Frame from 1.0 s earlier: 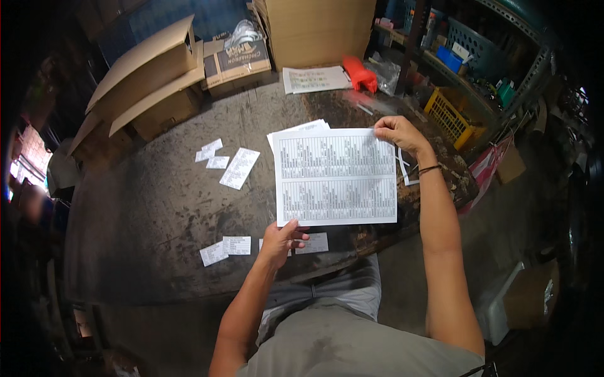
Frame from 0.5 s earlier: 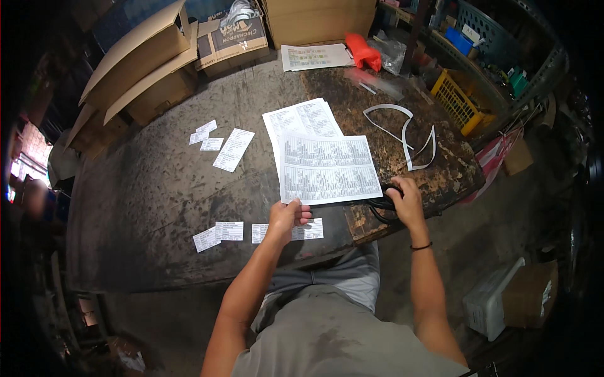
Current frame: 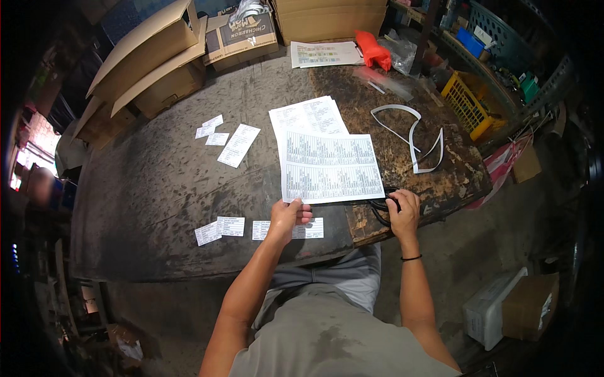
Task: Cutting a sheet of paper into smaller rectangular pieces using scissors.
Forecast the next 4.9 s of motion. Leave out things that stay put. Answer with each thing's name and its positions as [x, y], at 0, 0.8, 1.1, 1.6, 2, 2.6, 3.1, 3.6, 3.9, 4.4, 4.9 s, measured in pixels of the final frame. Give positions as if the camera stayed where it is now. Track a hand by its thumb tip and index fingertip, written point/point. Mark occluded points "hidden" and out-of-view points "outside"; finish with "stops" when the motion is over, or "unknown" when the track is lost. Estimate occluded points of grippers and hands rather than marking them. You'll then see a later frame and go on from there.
printed paper sheet: [330, 168] [329, 157] [317, 130] [307, 122] [309, 140] [312, 145] [316, 145] [321, 145] [307, 140] [310, 129] [373, 164]
black-handled scissors: [379, 206] [379, 206] [379, 206] [379, 206] [379, 206] [379, 206] [379, 206] [379, 206] [379, 206] [382, 210] [409, 269]
left hand: [299, 199]/[303, 202] [297, 184]/[300, 186] [280, 129]/[282, 130] [247, 83]/[258, 80] [254, 122]/[261, 121] [260, 143]/[269, 137] [259, 138]/[267, 137] [283, 150]/[285, 147] [283, 144]/[285, 149] [306, 122]/[306, 127] [341, 189]/[346, 187]
right hand: [389, 201]/[393, 195] [390, 199]/[393, 195] [396, 184]/[401, 176] [367, 130]/[375, 111] [357, 136]/[356, 134] [360, 139]/[358, 134] [366, 139]/[363, 134] [396, 160]/[396, 151] [390, 200]/[392, 184] [394, 218]/[396, 198] [398, 282]/[404, 261]

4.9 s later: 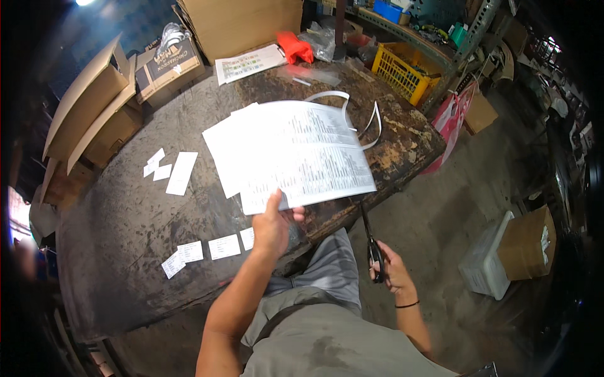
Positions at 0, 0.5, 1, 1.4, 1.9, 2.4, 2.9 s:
printed paper sheet: [304, 156] [320, 198] [323, 201] stops
black-handled scissors: [374, 250] [380, 268] [358, 284] [353, 283] [354, 282] [370, 293] [449, 346]
left hand: [278, 188]/[285, 185] [300, 227]/[303, 225] [316, 238]/[319, 241] [316, 241]/[320, 244] stops
right hand: [371, 265]/[373, 243] [377, 279]/[371, 262] [356, 297]/[351, 282] [355, 296]/[348, 281] [356, 295]/[350, 279] [406, 308]/[386, 270] [481, 369]/[504, 322]

